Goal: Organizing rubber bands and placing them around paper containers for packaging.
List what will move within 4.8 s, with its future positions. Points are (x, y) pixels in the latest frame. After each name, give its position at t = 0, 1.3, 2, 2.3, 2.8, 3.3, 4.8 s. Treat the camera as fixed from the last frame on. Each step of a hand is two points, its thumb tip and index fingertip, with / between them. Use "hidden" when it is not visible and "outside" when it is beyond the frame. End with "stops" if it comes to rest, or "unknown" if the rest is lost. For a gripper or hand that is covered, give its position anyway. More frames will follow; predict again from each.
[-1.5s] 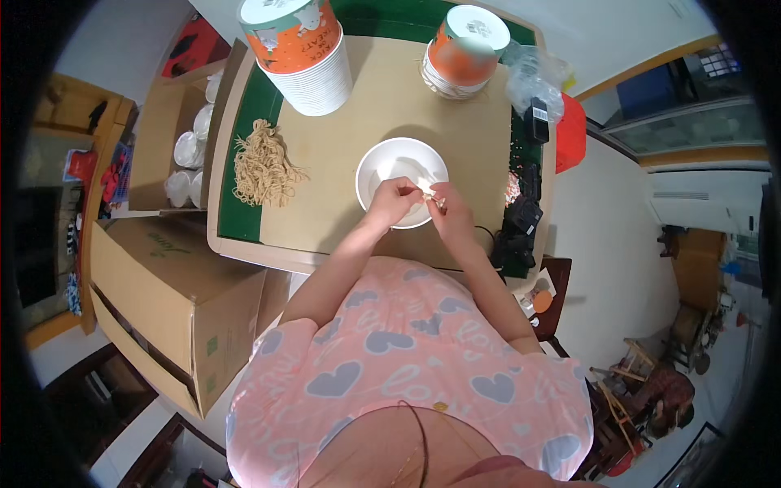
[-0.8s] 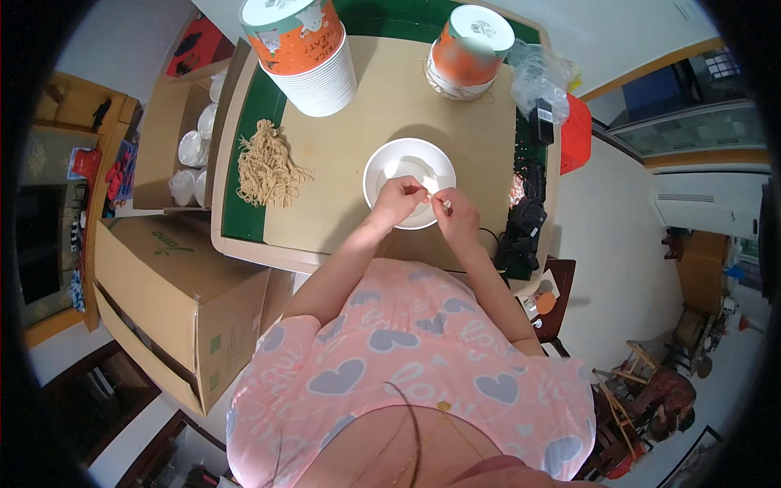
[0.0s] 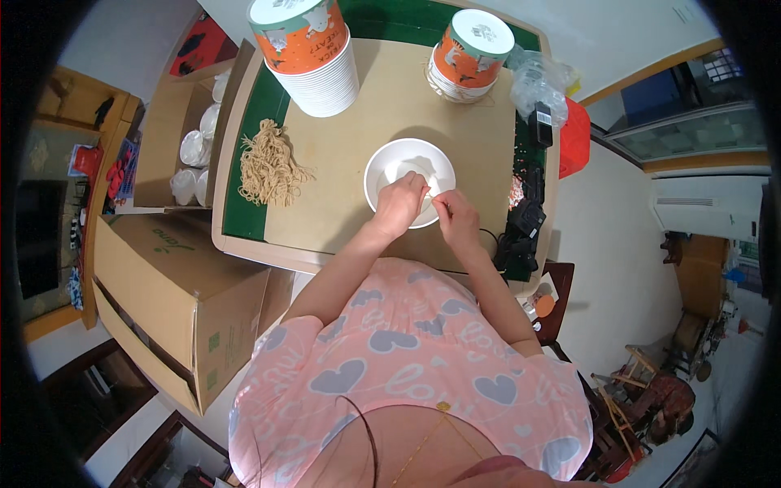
orange paper bucket with white interior: (409, 181) (409, 178) (425, 175) (430, 155) (433, 150) (433, 151) (421, 159)
piece of tan twine: (428, 198) (441, 207) (448, 149) (441, 126) (421, 162) (435, 135) (413, 148)
left hand: (427, 190)/(419, 189) (438, 210)/(436, 219) (373, 188)/(381, 182) (404, 191)/(411, 173) (413, 181)/(425, 164) (409, 196)/(417, 177) (445, 191)/(447, 183)
right hand: (438, 201)/(441, 201) (445, 212)/(446, 207) (459, 157)/(457, 155) (460, 130)/(458, 124) (435, 225)/(427, 223) (509, 203)/(515, 182) (436, 199)/(466, 149)

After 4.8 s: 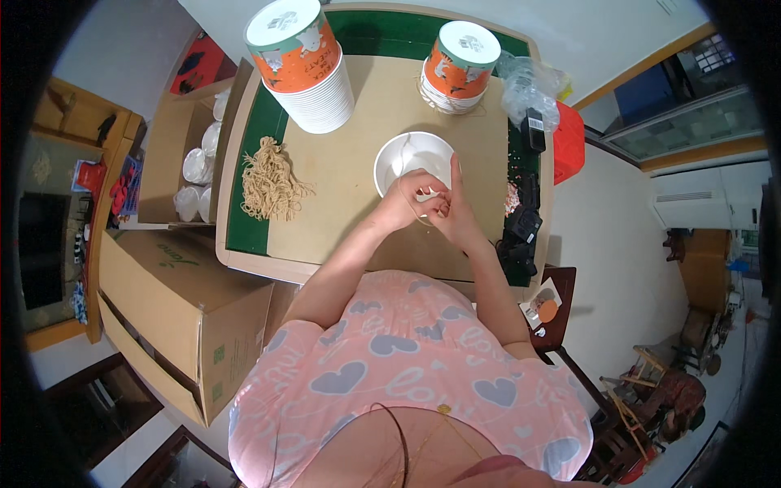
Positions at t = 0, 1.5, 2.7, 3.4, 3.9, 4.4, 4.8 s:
piece of tan twine: (406, 160) (438, 183) (424, 162) (410, 179) stops
left hand: (439, 201)/(441, 192) (428, 191)/(435, 181) (431, 186)/(439, 172) (432, 206)/(438, 203) (430, 200)/(432, 198) (418, 187)/(419, 185) (420, 186)/(420, 183)
right hand: (431, 209)/(457, 158) (451, 189)/(452, 187) (447, 186)/(451, 187) (441, 213)/(445, 212) (452, 191)/(449, 187) (440, 253)/(431, 236) (443, 244)/(432, 226)

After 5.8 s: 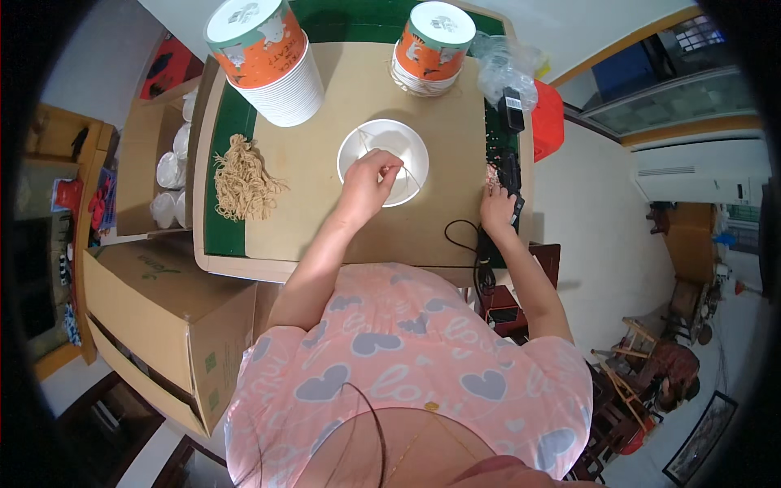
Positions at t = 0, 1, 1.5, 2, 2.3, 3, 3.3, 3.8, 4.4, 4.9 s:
piece of tan twine: (395, 162) (392, 160) (357, 147) (396, 178) (398, 176) (392, 177) (396, 180) (397, 181) (391, 179) (399, 187)
left hand: (395, 169)/(398, 165) (391, 171)/(394, 166) (347, 193)/(345, 187) (393, 196)/(396, 182) (399, 185)/(397, 183) (391, 191)/(389, 190) (393, 186)/(390, 186) (395, 195)/(390, 188) (383, 176)/(385, 180) (392, 199)/(398, 198)
right hand: (489, 197)/(489, 186) (407, 182)/(408, 180) (407, 180)/(410, 177) (404, 180)/(407, 176) (404, 176)/(407, 173) (420, 164)/(419, 155) (409, 180)/(407, 173) (414, 176)/(417, 173) (406, 192)/(409, 188) (406, 188)/(407, 186)

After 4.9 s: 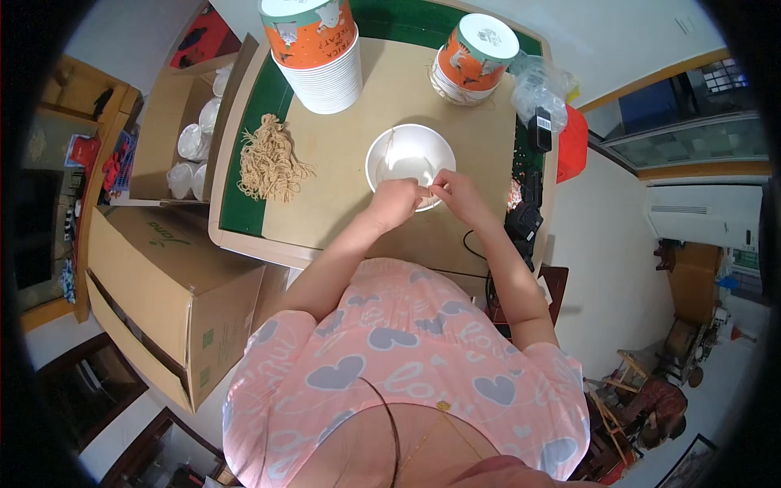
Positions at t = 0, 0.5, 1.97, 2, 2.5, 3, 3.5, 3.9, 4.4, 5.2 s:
left hand: (419, 200)/(424, 199) (428, 195)/(426, 195) (425, 194)/(427, 191) (425, 193)/(426, 191) (418, 191)/(418, 189) (410, 187)/(411, 187) (412, 192)/(415, 185) (412, 188)/(413, 180) (418, 192)/(417, 187) (419, 192)/(416, 189)

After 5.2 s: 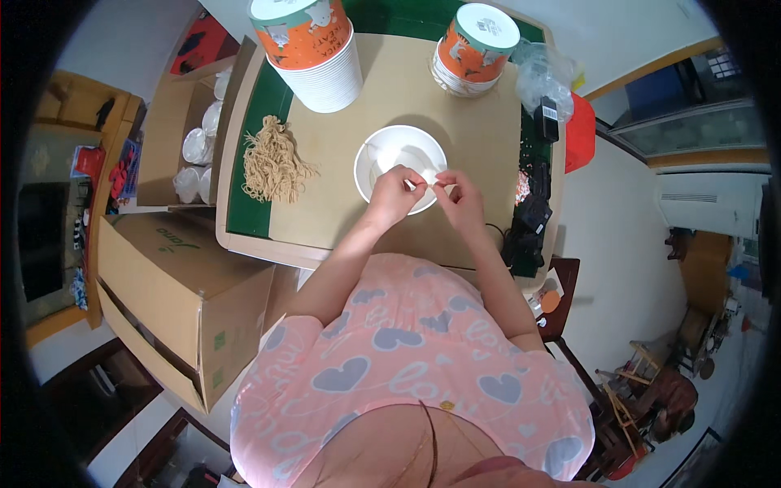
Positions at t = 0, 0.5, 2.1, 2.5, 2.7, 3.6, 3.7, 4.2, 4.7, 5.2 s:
left hand: (423, 188)/(420, 185) (427, 188)/(424, 185) (421, 174)/(426, 158) (426, 184)/(421, 186) (430, 180)/(427, 180) (438, 181)/(437, 182) (436, 181)/(435, 183) (438, 189)/(437, 191) (443, 185)/(443, 182) (439, 182)/(441, 180)
right hand: (436, 189)/(439, 183) (441, 185)/(444, 180) (436, 193)/(435, 190) (432, 191)/(435, 192) (442, 187)/(444, 179) (475, 156)/(475, 151) (469, 158)/(468, 153) (455, 180)/(460, 180) (458, 178)/(456, 178) (453, 179)/(451, 170)

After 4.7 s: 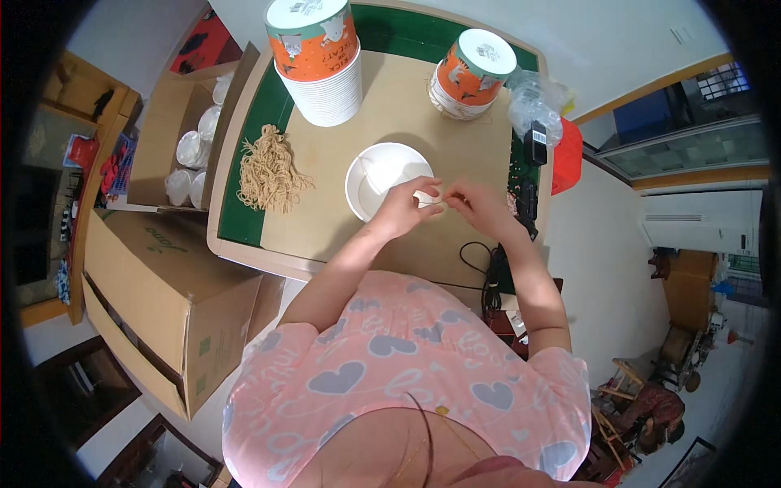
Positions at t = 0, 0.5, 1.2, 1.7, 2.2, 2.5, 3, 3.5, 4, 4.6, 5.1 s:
piece of tan twine: (433, 201) (432, 195) (399, 195) (418, 201) (419, 204) (421, 200) (420, 198) (424, 200) (424, 202) (426, 200) (418, 203)
left hand: (435, 203)/(436, 200) (432, 200)/(434, 198) (384, 189)/(393, 178) (415, 208)/(414, 201) (415, 202)/(413, 199) (413, 213)/(416, 208) (404, 212)/(408, 211) (412, 213)/(422, 206) (420, 199)/(421, 202) (423, 197)/(424, 200) (418, 207)/(418, 207)
right hand: (450, 197)/(448, 197) (446, 198)/(445, 190) (422, 201)/(424, 199) (426, 204)/(428, 201) (428, 204)/(431, 201) (429, 199)/(432, 197) (428, 192)/(430, 194) (429, 202)/(430, 200) (429, 204)/(432, 201) (431, 208)/(432, 201) (427, 211)/(425, 205)

